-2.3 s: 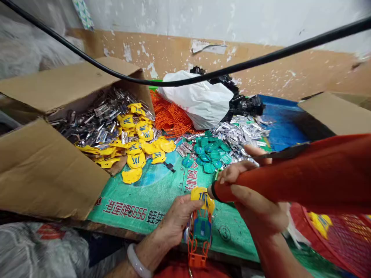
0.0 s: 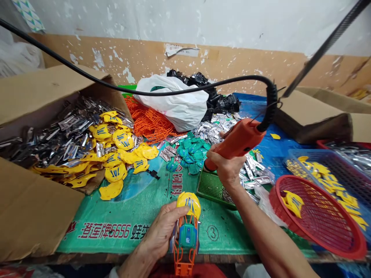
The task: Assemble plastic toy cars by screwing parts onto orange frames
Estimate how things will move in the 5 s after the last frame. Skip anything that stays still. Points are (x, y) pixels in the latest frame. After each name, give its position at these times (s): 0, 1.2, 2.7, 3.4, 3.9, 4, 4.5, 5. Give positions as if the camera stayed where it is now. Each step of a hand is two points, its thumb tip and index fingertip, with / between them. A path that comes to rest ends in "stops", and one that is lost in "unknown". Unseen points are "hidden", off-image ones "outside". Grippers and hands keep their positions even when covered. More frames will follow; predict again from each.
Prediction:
orange electric screwdriver: (237, 144) (277, 177) (267, 178) (263, 175) (257, 182) (256, 183) (289, 150) (256, 145)
left hand: (190, 208)/(193, 209) (188, 200)/(191, 200) (187, 202)/(189, 202) (187, 202)/(187, 202) (185, 203)/(186, 204) (185, 203)/(186, 205) (190, 206)/(194, 208) (192, 210)/(195, 211)
right hand: (208, 151)/(214, 148) (234, 190)/(239, 148) (214, 198)/(219, 157) (208, 196)/(214, 160) (202, 203)/(208, 168) (200, 202)/(204, 174) (232, 162)/(246, 137) (221, 154)/(228, 149)

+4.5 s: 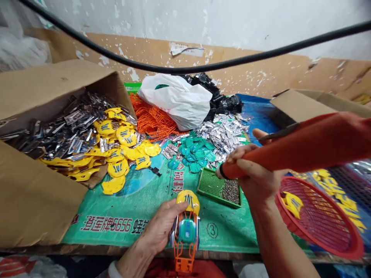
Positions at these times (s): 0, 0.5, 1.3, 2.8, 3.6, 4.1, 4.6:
orange electric screwdriver: (293, 148) (259, 144) (257, 145) (260, 144) (255, 146) (252, 146) (268, 144)
right hand: (236, 159)/(250, 135) (224, 152)/(231, 147) (223, 153)/(229, 153) (225, 150)/(231, 149) (221, 151)/(231, 152) (220, 153)/(228, 152) (229, 151)/(236, 148)

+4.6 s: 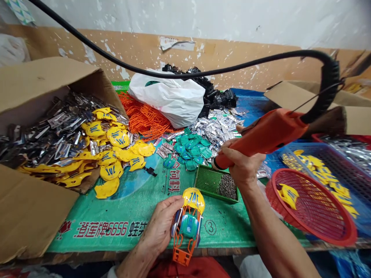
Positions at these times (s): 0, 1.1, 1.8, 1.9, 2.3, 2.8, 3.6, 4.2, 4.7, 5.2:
orange electric screwdriver: (262, 137) (254, 140) (252, 140) (252, 140) (258, 139) (256, 139) (258, 138) (253, 139) (259, 139) (283, 139)
right hand: (223, 147)/(230, 144) (218, 149)/(226, 150) (217, 150)/(225, 148) (218, 149)/(225, 149) (223, 148)/(229, 148) (220, 149)/(227, 148) (221, 148)/(228, 147) (219, 150)/(226, 149) (222, 148)/(231, 146) (233, 153)/(240, 143)

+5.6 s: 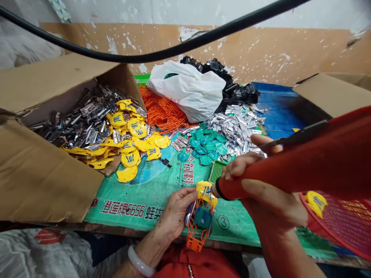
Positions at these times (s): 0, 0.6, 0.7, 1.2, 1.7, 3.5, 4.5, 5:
orange electric screwdriver: (307, 162) (280, 157) (279, 157) (279, 160) (284, 171) (279, 104) stops
toy car body with yellow hood: (201, 215) (201, 214) (201, 215) (198, 216) (197, 218) (168, 206) (89, 256) outside
left hand: (202, 192)/(203, 191) (202, 191)/(202, 193) (202, 191)/(202, 193) (201, 193)/(201, 193) (200, 193)/(199, 193) (157, 220)/(163, 204) outside/(66, 266) unknown
right hand: (242, 178)/(255, 138) (223, 175)/(227, 158) (221, 177)/(225, 161) (217, 180)/(222, 169) (217, 185)/(223, 161) (186, 194)/(184, 187) (94, 227)/(118, 220) outside

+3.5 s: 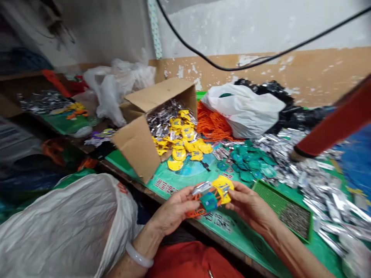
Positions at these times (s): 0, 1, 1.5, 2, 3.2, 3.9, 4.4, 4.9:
toy car body with yellow hood: (210, 198) (154, 204) (80, 248) hidden hidden hidden hidden hidden
orange plastic car frame: hidden hidden hidden hidden (203, 141) (207, 175) (208, 179) (217, 195)
teal plastic car roof: hidden hidden hidden hidden hidden (234, 156) (232, 164) (230, 174)
left hand: (202, 203)/(206, 194) (139, 213)/(140, 204) unknown
right hand: (228, 195)/(225, 189) (165, 185)/(173, 190) (91, 222)/(94, 217) (191, 157)/(191, 157) (228, 151)/(230, 148) (231, 158)/(233, 154) (214, 181)/(216, 167) (217, 183)/(216, 172)

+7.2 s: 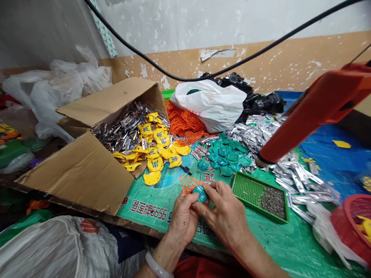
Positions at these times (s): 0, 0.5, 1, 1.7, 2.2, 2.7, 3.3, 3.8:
orange electric screwdriver: (307, 116) (307, 116) (307, 116) (321, 141) (313, 148) (311, 148) (335, 147) (346, 178)
orange plastic car frame: (192, 190) (196, 194) (209, 207) (220, 216) (221, 215) (223, 214) (225, 213) (225, 212)
teal plastic car roof: (200, 194) (203, 200) (210, 204) (220, 212) (222, 212) (223, 211) (226, 209) (227, 209)
left hand: (201, 193)/(200, 185) (206, 199)/(204, 189) (212, 202)/(208, 192) (222, 209)/(218, 198) (224, 209)/(219, 198) (225, 209)/(222, 199) (228, 207)/(226, 198) (232, 209)/(229, 198)
right hand: (196, 201)/(201, 193) (201, 206)/(206, 193) (297, 153)/(358, 122) (275, 147)/(286, 146) (272, 152)/(280, 150) (271, 153)/(280, 150) (280, 150)/(290, 150) (290, 183)/(304, 148)

